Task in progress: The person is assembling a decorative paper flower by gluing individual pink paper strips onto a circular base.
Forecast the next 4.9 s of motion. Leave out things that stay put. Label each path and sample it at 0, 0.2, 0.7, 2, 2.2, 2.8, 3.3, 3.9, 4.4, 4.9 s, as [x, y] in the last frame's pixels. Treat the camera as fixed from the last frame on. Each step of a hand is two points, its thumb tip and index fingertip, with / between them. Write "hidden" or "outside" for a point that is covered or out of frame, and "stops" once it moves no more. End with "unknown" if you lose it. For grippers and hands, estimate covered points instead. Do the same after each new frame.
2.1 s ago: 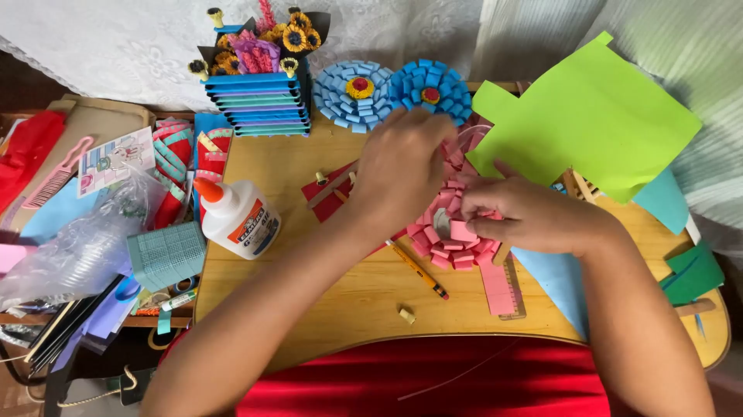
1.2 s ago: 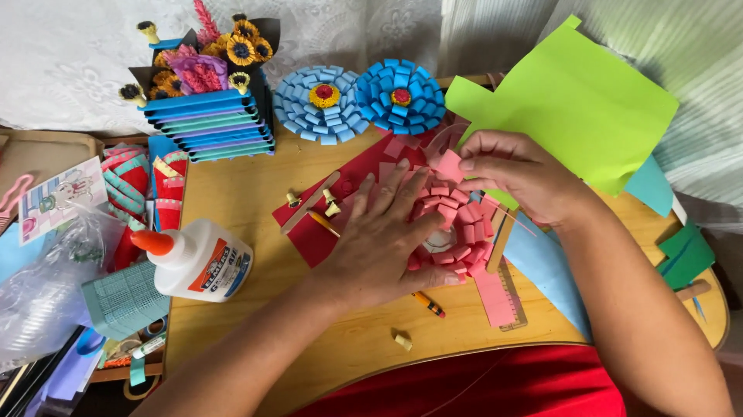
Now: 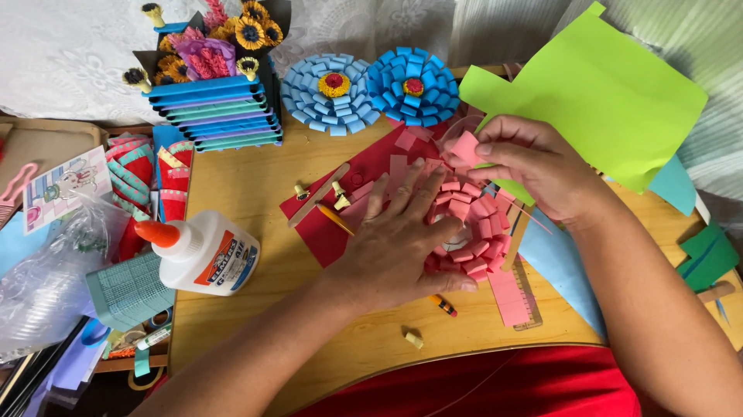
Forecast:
small pink paper strip loop: [467, 148] [465, 150] [429, 186] [425, 185] [425, 185] [425, 186] [425, 187] [425, 189] [436, 165] [430, 170]
left hand: [473, 287]/[458, 231] [478, 271]/[454, 236] [440, 200]/[422, 155] [434, 197]/[421, 155] [433, 195]/[422, 153] [431, 198]/[422, 151] [430, 199]/[432, 156] [432, 203]/[432, 154] [429, 186]/[405, 137] [422, 183]/[403, 137]
right hand: [478, 150]/[477, 152] [477, 154]/[478, 154] [445, 198]/[444, 204] [439, 195]/[435, 205] [438, 197]/[436, 204] [436, 196]/[431, 202] [437, 198]/[434, 199] [436, 198]/[423, 199] [445, 180]/[444, 173] [459, 166]/[440, 167]

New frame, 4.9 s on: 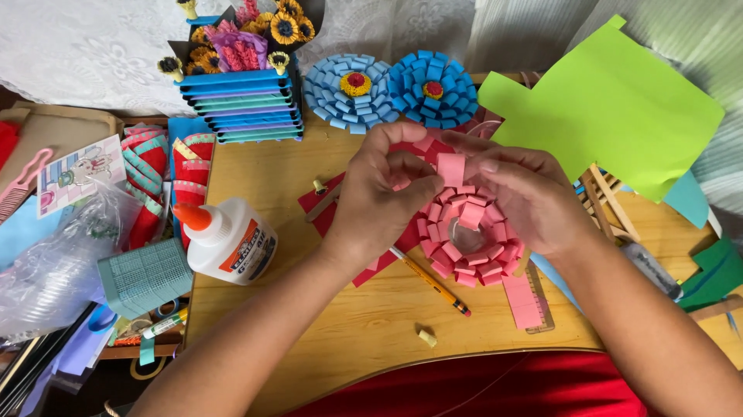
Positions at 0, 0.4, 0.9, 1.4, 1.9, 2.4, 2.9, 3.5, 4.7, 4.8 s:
small pink paper strip loop: [450, 169] [452, 179] [450, 177] [463, 182] [462, 180] [466, 185] [467, 211] [467, 226] [467, 220] [467, 219]
left hand: [442, 181]/[425, 136] [442, 197]/[443, 156] [450, 183]/[456, 173] [444, 184]/[455, 181] [442, 185]/[445, 188] [452, 183]/[455, 189] [447, 208]/[453, 205] [444, 221]/[444, 231] [442, 213]/[441, 230] [451, 208]/[449, 224]
right hand: [480, 166]/[460, 167] [464, 190]/[462, 189] [463, 182]/[465, 177] [466, 178]/[469, 171] [476, 173]/[471, 181] [473, 180]/[473, 185] [488, 205]/[471, 183] [477, 222]/[467, 195] stops

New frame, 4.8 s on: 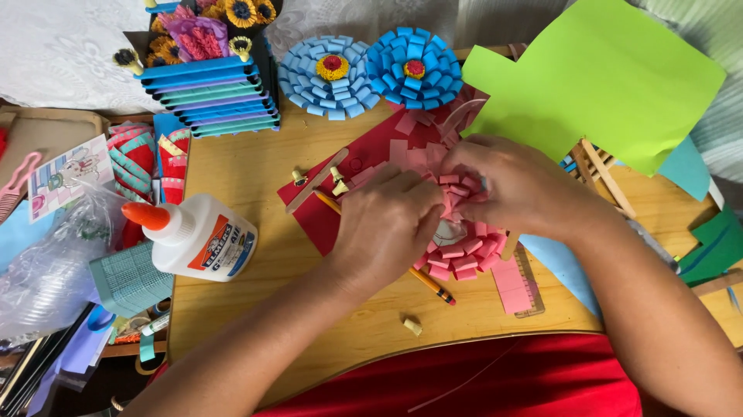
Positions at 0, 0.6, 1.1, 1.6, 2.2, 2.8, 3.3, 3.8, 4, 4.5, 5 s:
small pink paper strip loop: [450, 205] [442, 180] [445, 176] [444, 177] [436, 161] [436, 162] [435, 163] [432, 159] [436, 160] [438, 165] [447, 184]
left hand: [432, 194]/[429, 211] [443, 186]/[445, 181] [441, 184]/[442, 185] [438, 184]/[440, 186] [431, 174]/[432, 181] [419, 164]/[425, 182] [424, 175]/[427, 185] [421, 169]/[424, 181] [425, 174]/[428, 177] [421, 174]/[436, 160] [435, 187]/[447, 185]
right hand: [465, 210]/[449, 177] [448, 182]/[439, 175] [446, 164]/[445, 155] [444, 163]/[443, 155] [444, 184]/[440, 151] [442, 180]/[441, 149] [439, 180]/[440, 150] [438, 178]/[436, 138] [443, 178]/[439, 140] [442, 185]/[443, 145] [456, 196]/[441, 152]

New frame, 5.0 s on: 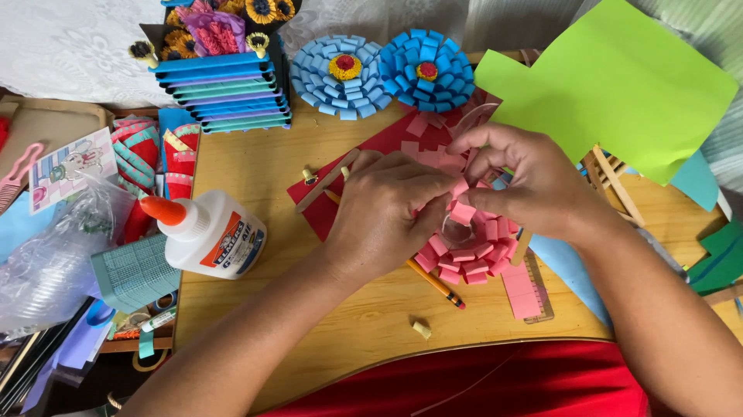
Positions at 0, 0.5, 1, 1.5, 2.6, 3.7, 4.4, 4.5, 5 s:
small pink paper strip loop: [459, 188] [456, 205] [462, 213] [461, 213] [462, 210] hidden hidden hidden hidden
left hand: [448, 189]/[461, 188] [456, 201]/[455, 204] [455, 205]/[458, 175] [458, 203]/[463, 203] [448, 191]/[453, 200] [454, 202]/[455, 200] [420, 222]/[425, 238] [416, 225]/[418, 247] [413, 235]/[415, 257]
right hand: [466, 200]/[453, 155] [458, 217]/[444, 178] [459, 217]/[448, 182] [459, 223]/[458, 196] [473, 215]/[467, 197] [465, 216]/[448, 179] [458, 216]/[444, 168] [458, 217]/[444, 169] [464, 220]/[446, 172]

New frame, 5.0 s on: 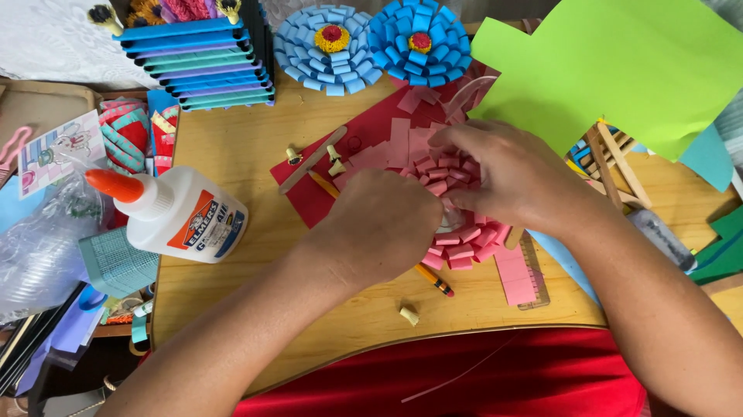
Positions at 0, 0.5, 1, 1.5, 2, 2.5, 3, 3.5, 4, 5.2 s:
pink paper flower: [452, 215] [451, 215] [451, 213] [450, 217] [452, 218] [451, 219] [451, 218] [451, 216] [451, 218] [440, 225]
left hand: [401, 217]/[403, 240] [418, 217]/[405, 238] [410, 213]/[408, 232] [423, 185]/[414, 193] [426, 192]/[422, 199] [436, 209]/[455, 216] [427, 215]/[410, 238] [436, 212]/[413, 232] [429, 212]/[416, 228] [410, 213]/[402, 232]
right hand: [455, 201]/[436, 150] [450, 192]/[437, 155] [453, 202]/[437, 164] [451, 199]/[432, 162] [454, 202]/[435, 169] [441, 195]/[434, 171] [455, 196]/[436, 169] [463, 202]/[436, 169] [450, 200]/[434, 168] [459, 192]/[460, 167]

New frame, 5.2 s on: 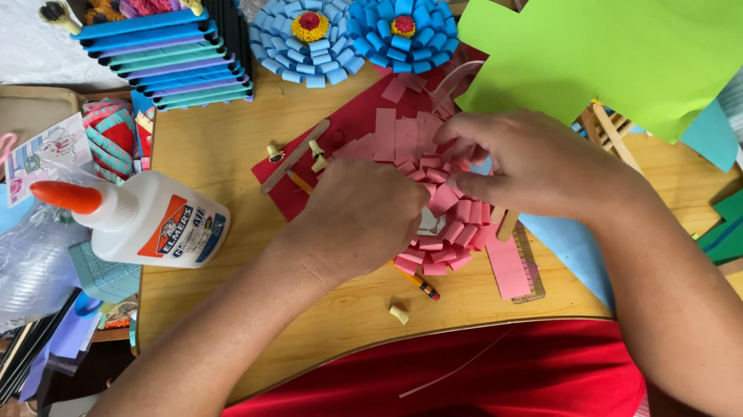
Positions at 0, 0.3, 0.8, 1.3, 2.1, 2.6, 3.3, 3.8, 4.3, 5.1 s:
small pink paper strip loop: hidden hidden hidden hidden [432, 193] [427, 174] [421, 169] [423, 170] hidden hidden
pink paper flower: [432, 218] [432, 216] [432, 218] [433, 217] [433, 217] [428, 195] stops
left hand: [401, 207]/[394, 227] [401, 208]/[397, 224] [401, 207]/[397, 227] [419, 206]/[399, 225] [387, 208]/[386, 229] [378, 193]/[389, 205] [392, 187]/[397, 206] [393, 185]/[404, 202] [413, 185]/[400, 203] [398, 179]/[408, 198]
right hand: [450, 183]/[450, 157] [441, 203]/[426, 150] [439, 204]/[408, 146] [442, 206]/[405, 141] [440, 202]/[429, 158] [459, 165]/[440, 179] [464, 177]/[415, 186] [476, 173]/[412, 191] [472, 177]/[416, 186] [467, 180]/[417, 186]

